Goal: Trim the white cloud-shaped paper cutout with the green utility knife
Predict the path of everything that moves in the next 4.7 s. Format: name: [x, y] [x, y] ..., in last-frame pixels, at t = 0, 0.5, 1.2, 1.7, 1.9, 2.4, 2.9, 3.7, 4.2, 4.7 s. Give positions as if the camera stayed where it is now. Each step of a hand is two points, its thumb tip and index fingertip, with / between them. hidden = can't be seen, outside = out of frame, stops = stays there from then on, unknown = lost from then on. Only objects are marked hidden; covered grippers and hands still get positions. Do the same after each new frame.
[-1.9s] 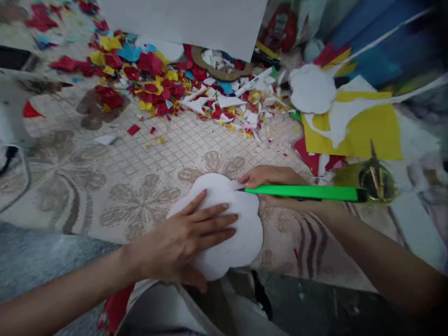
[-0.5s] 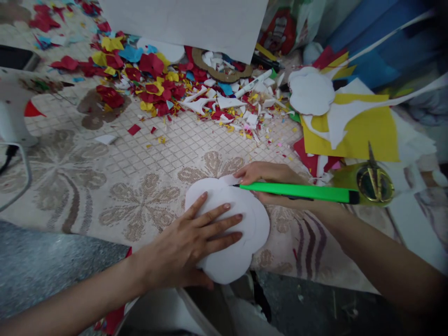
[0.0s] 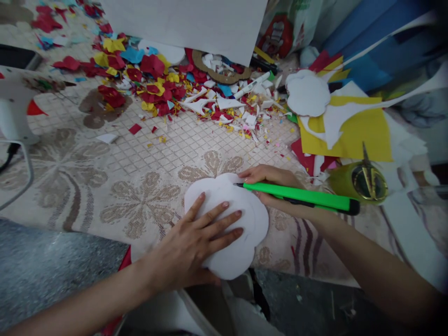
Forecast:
green utility knife: [297, 196] [295, 208] [292, 223] [296, 232] [296, 235] [292, 248] [313, 234] [312, 231] [313, 228] [318, 217]
left hand: [221, 284]/[244, 232] [222, 282]/[246, 229] [230, 285]/[245, 230] stops
right hand: [252, 195]/[244, 187] [254, 197]/[246, 189] [254, 204]/[248, 194] [257, 208]/[251, 197] [257, 211]/[254, 200] [254, 215]/[252, 206] [266, 209]/[263, 203] [264, 210]/[256, 202] stops

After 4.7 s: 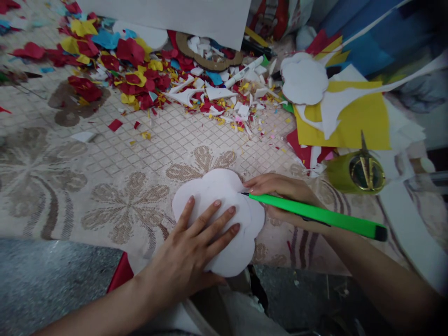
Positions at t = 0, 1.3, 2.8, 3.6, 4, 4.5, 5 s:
green utility knife: [314, 214] [291, 183] [299, 195] [300, 196] [303, 211] [299, 218] [289, 186]
left hand: [224, 279]/[240, 228] [208, 285]/[236, 234] [228, 280]/[243, 230] [215, 273]/[242, 228] [219, 275]/[241, 228] [231, 277]/[243, 227] [225, 274]/[242, 225]
right hand: [261, 206]/[247, 197] [246, 191]/[235, 186] [251, 195]/[242, 186] [253, 195]/[241, 186] [254, 196]/[249, 190] [255, 202]/[249, 192] [245, 187]/[237, 180]

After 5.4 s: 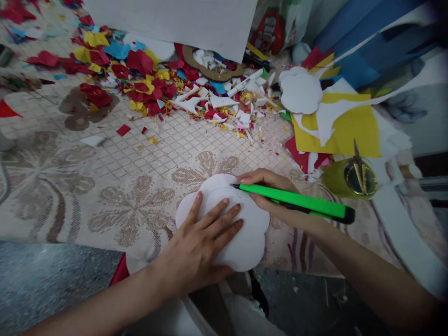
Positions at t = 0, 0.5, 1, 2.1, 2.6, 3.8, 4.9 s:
green utility knife: [293, 200] [297, 210] [296, 230] [289, 249] [311, 243] [314, 214] [313, 211]
right hand: [250, 195]/[242, 188] [254, 200]/[246, 190] [254, 207]/[250, 195] [254, 216]/[251, 207] [273, 214]/[275, 204] [266, 206]/[255, 197] [265, 205]/[255, 201]

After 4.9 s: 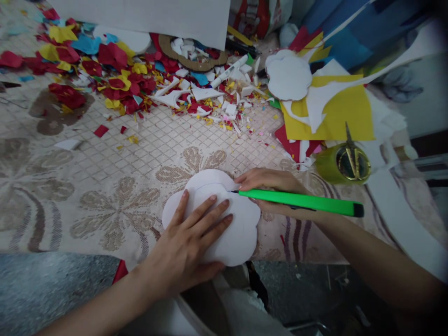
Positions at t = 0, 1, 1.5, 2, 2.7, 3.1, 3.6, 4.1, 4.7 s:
green utility knife: [299, 201] [302, 204] [294, 189] [298, 193] [302, 197] [289, 189] [282, 182] [288, 187] [287, 190]
white cloud-shaped paper cutout: [211, 218] [212, 219] [214, 223] [214, 223] [215, 225] [213, 228] [218, 225] stops
left hand: [224, 258]/[234, 219] [221, 257]/[235, 219] [215, 266]/[238, 231] [210, 270]/[238, 233] [213, 271]/[237, 233] [220, 267]/[238, 226] [207, 276]/[235, 230] [206, 270]/[235, 231] [229, 272]/[241, 226]
right hand: [252, 199]/[241, 195] [257, 203]/[245, 195] [251, 199]/[239, 190] [254, 198]/[241, 189] [258, 200]/[243, 190] [245, 196]/[234, 187] [238, 193]/[229, 185] [244, 193]/[235, 185] [243, 192]/[233, 186]

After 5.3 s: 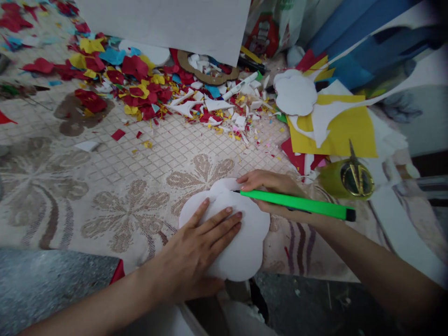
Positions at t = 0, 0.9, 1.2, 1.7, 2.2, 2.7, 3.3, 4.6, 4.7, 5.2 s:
green utility knife: [295, 203] [306, 222] [306, 225] [304, 238] [299, 259] [325, 256] [319, 232] [318, 209] [322, 207] [317, 206]
left hand: [218, 276]/[243, 227] [224, 274]/[242, 225] [222, 273]/[242, 226] [228, 275]/[243, 226] [232, 277]/[244, 226] [224, 272]/[243, 228] [227, 275]/[243, 227] [228, 272]/[243, 227] stops
right hand: [253, 202]/[242, 195] [258, 209]/[251, 199] [259, 209]/[253, 198] [260, 213]/[257, 203] [259, 219]/[257, 211] [276, 219]/[279, 210] [267, 215]/[261, 207] [274, 212]/[259, 205] stops

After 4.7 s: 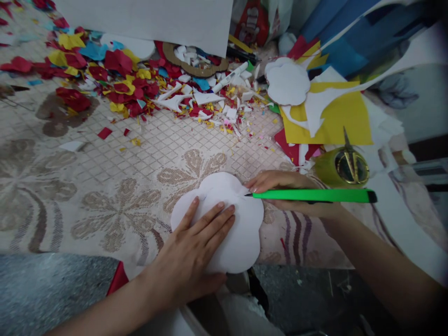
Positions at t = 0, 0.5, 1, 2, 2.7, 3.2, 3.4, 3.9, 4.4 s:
green utility knife: [312, 195] [308, 195] [307, 192] [289, 172] [294, 182] [291, 185] [293, 187] [291, 191] [293, 200]
left hand: [222, 266]/[236, 220] [222, 265]/[236, 220] [224, 266]/[236, 219] [207, 281]/[235, 226] [211, 272]/[236, 225] [214, 271]/[236, 224] [214, 271]/[236, 224] [220, 275]/[237, 226] [219, 274]/[236, 225]
right hand: [268, 201]/[253, 195] [267, 201]/[250, 196] [267, 200]/[249, 195] [247, 188]/[235, 183] [252, 192]/[241, 183] [250, 193]/[240, 185] [251, 193]/[239, 185] [251, 196]/[238, 187] [249, 197]/[241, 188]

